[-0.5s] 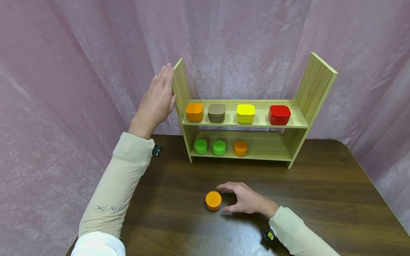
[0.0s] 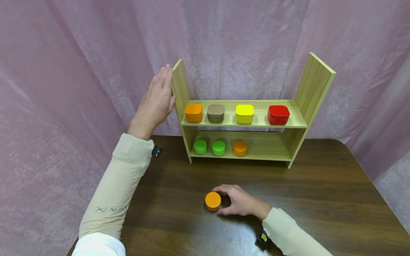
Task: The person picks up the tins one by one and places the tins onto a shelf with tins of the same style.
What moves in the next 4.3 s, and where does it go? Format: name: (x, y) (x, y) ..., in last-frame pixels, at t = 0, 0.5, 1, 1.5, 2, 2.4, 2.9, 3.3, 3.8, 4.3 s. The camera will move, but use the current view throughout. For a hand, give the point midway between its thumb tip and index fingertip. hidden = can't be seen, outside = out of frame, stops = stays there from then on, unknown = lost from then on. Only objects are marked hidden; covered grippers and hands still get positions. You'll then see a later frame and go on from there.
round orange tin: (213, 201) (213, 201) (216, 202) (227, 196) (239, 189) (250, 180) (265, 167) (272, 157) (271, 152) (270, 150)
right hand: (212, 201) (211, 201) (215, 201) (226, 197) (238, 189) (249, 180) (263, 169) (270, 159) (270, 152) (269, 151)

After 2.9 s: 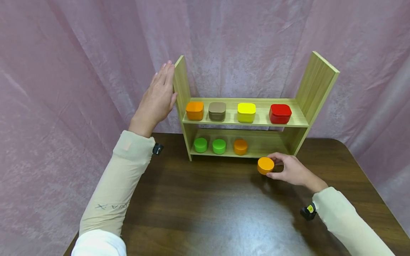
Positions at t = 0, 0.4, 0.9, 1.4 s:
round orange tin: (266, 166) (272, 156) (272, 150) (270, 148)
right hand: (264, 167) (270, 157) (270, 150) (269, 150)

